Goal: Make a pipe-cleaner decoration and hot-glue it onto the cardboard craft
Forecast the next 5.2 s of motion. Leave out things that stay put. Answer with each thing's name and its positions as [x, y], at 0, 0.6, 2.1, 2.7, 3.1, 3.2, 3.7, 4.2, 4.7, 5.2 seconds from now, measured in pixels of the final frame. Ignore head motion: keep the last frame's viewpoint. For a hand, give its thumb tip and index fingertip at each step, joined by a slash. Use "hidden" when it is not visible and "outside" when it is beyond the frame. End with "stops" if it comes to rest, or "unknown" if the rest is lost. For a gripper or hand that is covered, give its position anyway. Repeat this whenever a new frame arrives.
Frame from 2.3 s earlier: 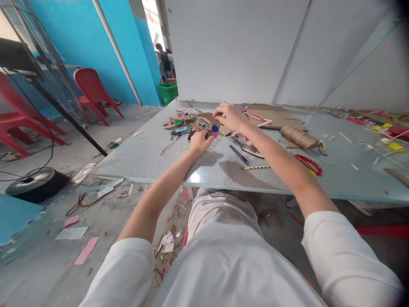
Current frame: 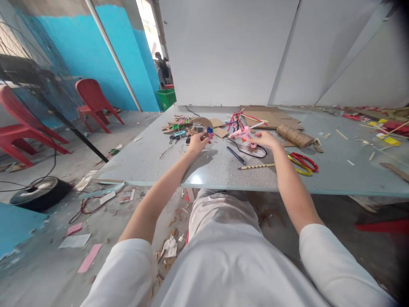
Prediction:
pink hot glue gun: [243, 135] [242, 134] [239, 134] [240, 124] [222, 128] [217, 133] [210, 141] stops
left hand: [211, 139]/[210, 136] [211, 141]/[209, 139] [209, 139]/[207, 136] [210, 138]/[209, 137] [208, 130]/[207, 130] [208, 131]/[207, 131] [210, 133]/[209, 135] stops
right hand: [248, 140]/[254, 136] [248, 130]/[254, 134] [245, 143]/[247, 141] [240, 132]/[241, 129] [226, 135]/[226, 134] [223, 138]/[223, 135] [224, 142]/[225, 142] stops

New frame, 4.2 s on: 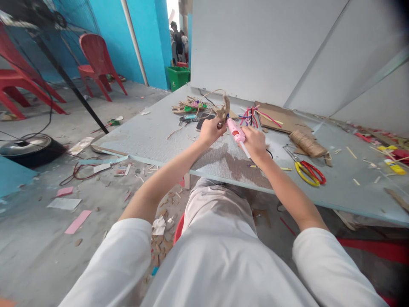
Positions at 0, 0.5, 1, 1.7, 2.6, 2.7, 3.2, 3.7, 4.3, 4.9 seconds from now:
cardboard crescent ornament with pipe-cleaner flowers and twine: [224, 110] [225, 109] [225, 109] [226, 109] [228, 112] [230, 111] [235, 125] [233, 136] stops
pink hot glue gun: [236, 132] [236, 133] [237, 133] [266, 127] [263, 131] stops
left hand: [226, 126]/[223, 125] [227, 125]/[224, 124] [227, 124]/[224, 124] [226, 120]/[225, 120] [227, 122]/[227, 124] [228, 124]/[227, 125] [232, 136]/[231, 136] [233, 143]/[231, 142] stops
right hand: [239, 135]/[241, 136] [239, 135]/[241, 136] [238, 136]/[241, 136] [261, 128]/[263, 132] [245, 144]/[243, 143] [240, 145]/[238, 147] [249, 127]/[246, 127] [239, 133]/[232, 132] [239, 135]/[233, 130] [239, 134]/[236, 133]

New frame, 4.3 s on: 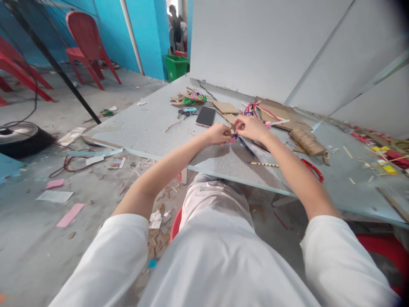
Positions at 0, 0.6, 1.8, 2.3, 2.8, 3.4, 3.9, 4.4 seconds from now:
cardboard crescent ornament with pipe-cleaner flowers and twine: [233, 131] [233, 131] [234, 134] [239, 102] [240, 107] [233, 105] [230, 105] [239, 118]
left hand: [233, 139]/[231, 138] [233, 139]/[231, 137] [233, 137]/[232, 136] [233, 118]/[233, 119] [232, 122]/[233, 122] [229, 118]/[229, 117] unknown
right hand: [241, 131]/[234, 125] [240, 130]/[237, 129] [243, 136]/[236, 132] [249, 115]/[248, 109] [241, 123]/[238, 121] [251, 119]/[243, 123] [232, 132]/[236, 132] [251, 119]/[247, 119]

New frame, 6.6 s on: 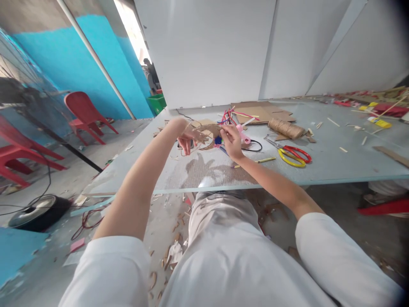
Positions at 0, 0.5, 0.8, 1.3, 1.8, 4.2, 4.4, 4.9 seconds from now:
cardboard crescent ornament with pipe-cleaner flowers and twine: [212, 133] [213, 133] [212, 134] [207, 136] [202, 135] hidden hidden hidden
left hand: [200, 111]/[199, 110] [200, 132]/[200, 132] [194, 109]/[194, 108] [198, 81]/[201, 77] [188, 83]/[197, 74] [152, 162]/[154, 152] [152, 159]/[152, 154] [157, 163]/[156, 157]
right hand: [222, 129]/[217, 129] [224, 130]/[220, 128] [221, 130]/[217, 128] [214, 135]/[214, 130] [213, 137]/[214, 133] [221, 177]/[217, 180] [223, 167]/[217, 166] [221, 172]/[221, 176]

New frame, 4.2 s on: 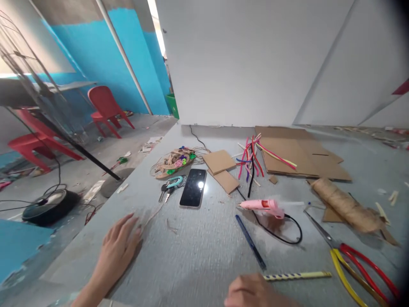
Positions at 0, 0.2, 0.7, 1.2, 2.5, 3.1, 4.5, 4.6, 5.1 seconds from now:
pink hot glue gun: [263, 206] [263, 206] [263, 206] [263, 206] [263, 206] [272, 204] [274, 183] [274, 183] [270, 183]
dark blue pen: [251, 241] [251, 241] [251, 241] [251, 241] [318, 215] [310, 218] stops
yellow patterned pencil: [297, 275] [297, 275] [297, 275] [297, 275] [324, 215] [314, 215] [317, 219] stops
left hand: [139, 233]/[145, 212] [140, 229]/[142, 215] [144, 241]/[146, 226] [147, 239]/[149, 231] [241, 220]/[242, 210] [268, 205]/[271, 188] [275, 183]/[274, 173] [274, 184]/[274, 174] [262, 179]/[261, 169]
right hand: outside [239, 297]/[229, 298] outside [250, 305]/[244, 296] [326, 228]/[333, 233] [316, 226]/[320, 226] [320, 229]/[321, 226] [320, 229]/[321, 227] [319, 230]/[323, 231]

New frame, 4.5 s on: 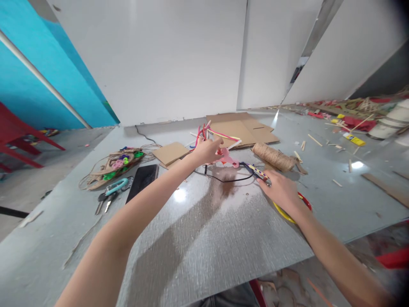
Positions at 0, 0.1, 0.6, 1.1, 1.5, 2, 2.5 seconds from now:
dark blue pen: [254, 173] [254, 173] [254, 173] [263, 173] [265, 169] [261, 174] [261, 174]
yellow patterned pencil: [260, 174] [260, 174] [260, 173] [268, 170] [277, 168] [275, 166] [276, 164]
small cardboard square: [171, 153] [171, 153] [171, 153] [171, 153] [171, 153] [173, 151] [167, 135]
left hand: [222, 154]/[221, 146] [222, 155]/[221, 147] [211, 154]/[210, 146] [218, 173]/[216, 169] [204, 172]/[204, 170] [173, 165]/[172, 158] [156, 151]/[163, 142]
right hand: [261, 179]/[262, 178] [261, 179]/[262, 178] [261, 180]/[264, 181] [268, 177]/[271, 178] [278, 172]/[280, 172] [273, 171]/[275, 169] [275, 170]/[276, 169]

